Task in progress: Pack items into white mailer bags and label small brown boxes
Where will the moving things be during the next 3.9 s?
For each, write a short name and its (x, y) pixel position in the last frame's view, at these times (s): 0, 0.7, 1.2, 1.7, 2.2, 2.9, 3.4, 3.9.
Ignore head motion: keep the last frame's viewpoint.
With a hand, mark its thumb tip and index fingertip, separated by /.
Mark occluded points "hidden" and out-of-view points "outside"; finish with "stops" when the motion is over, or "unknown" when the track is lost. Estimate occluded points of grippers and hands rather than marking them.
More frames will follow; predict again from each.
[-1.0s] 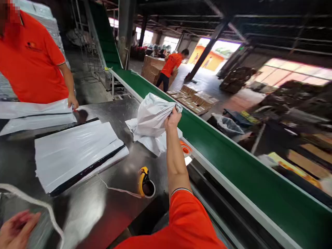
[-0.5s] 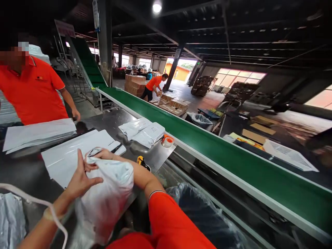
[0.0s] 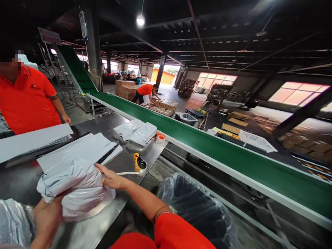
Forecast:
white mailer package: (79, 188) (98, 190) (95, 192) (93, 192) (97, 193) (97, 188) (99, 187) hidden
yellow tape dispenser: (139, 163) (139, 163) (139, 163) (139, 163) (139, 163) (139, 163) (138, 160) (103, 172)
left hand: (67, 190)/(65, 192) (98, 183)/(94, 178) unknown
right hand: (93, 171)/(94, 163) (100, 177)/(103, 181) (94, 192)/(93, 177) (94, 178)/(96, 172) (100, 177)/(99, 174) (100, 180)/(101, 179) (136, 164)/(137, 164) (114, 171)/(115, 172)

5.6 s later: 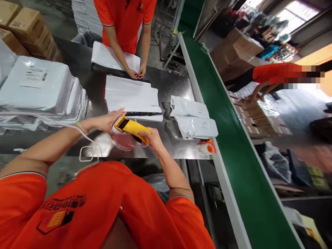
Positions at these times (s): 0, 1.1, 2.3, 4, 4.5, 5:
white mailer package: (123, 137) (117, 139) (136, 137) (105, 125) (114, 131) (129, 133)
yellow tape dispenser: (133, 129) (120, 133) (156, 152) (132, 139) (140, 146) (150, 154)
left hand: (115, 132)/(123, 115) (104, 135)/(109, 110) (135, 144)/(142, 126) (93, 117)/(95, 106) (103, 134)/(101, 130) (124, 161)/(123, 162)
right hand: (137, 133)/(141, 136) (120, 134)/(124, 139) (159, 156)/(159, 159) (129, 138)/(133, 140) unknown

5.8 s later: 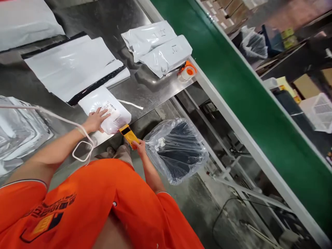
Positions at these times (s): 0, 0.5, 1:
white mailer package: (105, 109) (105, 109) (116, 112)
yellow tape dispenser: (129, 136) (128, 136) (139, 135)
left hand: (103, 131)/(110, 114) (105, 133)/(115, 133) (115, 130)/(119, 124)
right hand: (131, 139)/(136, 145) (128, 139)/(132, 144) (141, 140)/(142, 145)

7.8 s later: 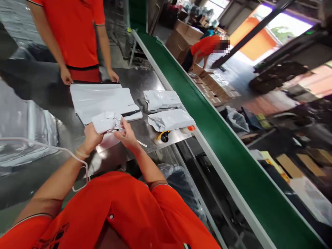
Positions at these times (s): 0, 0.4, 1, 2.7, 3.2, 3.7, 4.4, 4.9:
yellow tape dispenser: (164, 136) (164, 136) (164, 136) (168, 134) (165, 141) (127, 136) (126, 140) (122, 138)
white mailer package: (107, 126) (112, 134) (120, 138) (119, 138) (121, 141) (115, 146) (112, 147) (112, 147)
left hand: (105, 130)/(105, 124) (114, 140)/(110, 124) (117, 134)/(116, 132) (116, 132)/(116, 131) (120, 130)/(121, 129) (117, 132)/(117, 131) (114, 128)/(112, 130) (93, 126)/(93, 129)
right hand: (108, 134)/(117, 118) (109, 118)/(110, 115) (133, 111)/(132, 111) (158, 136)/(163, 136) (165, 144)/(164, 147) (133, 141)/(137, 143) (135, 148)/(137, 146) (132, 143)/(136, 144)

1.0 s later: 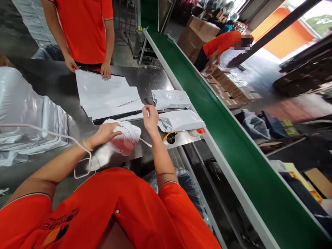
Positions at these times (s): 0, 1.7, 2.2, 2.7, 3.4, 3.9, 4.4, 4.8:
yellow tape dispenser: (170, 138) (174, 135) (169, 142) (129, 134) (129, 138) (125, 136) (122, 135) (139, 145)
white mailer package: (123, 136) (123, 136) (125, 139) (119, 144) (116, 144) (116, 144) (121, 143) (125, 142)
left hand: (121, 132)/(120, 130) (121, 130)/(121, 129) (125, 129)/(125, 128) (122, 130)/(122, 129) (118, 126)/(116, 128) (99, 123)/(99, 126) unknown
right hand: (137, 110)/(137, 110) (163, 137)/(168, 137) (169, 145)/(169, 148) (136, 140)/(141, 142) (138, 147)/(140, 145) (135, 142)/(139, 143) (132, 139)/(138, 141) (144, 152)/(149, 155)

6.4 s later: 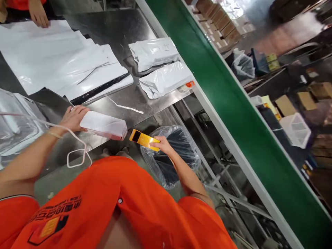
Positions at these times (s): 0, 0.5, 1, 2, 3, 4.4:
yellow tape dispenser: (145, 140) (135, 136) (145, 135) (91, 133) (148, 138) (140, 140)
white mailer package: (104, 125) (103, 122) (107, 135) (69, 133) (106, 127) (112, 118)
left hand: (86, 127)/(89, 111) (121, 139)/(126, 121) (91, 125)/(92, 103) (65, 139)/(62, 114) (87, 135)/(83, 116) (117, 141)/(113, 136)
right hand: (147, 142)/(154, 144) (137, 139)/(140, 140) (149, 134)/(152, 136) (98, 133)/(106, 133) (152, 142)/(161, 143) (142, 142)/(145, 148)

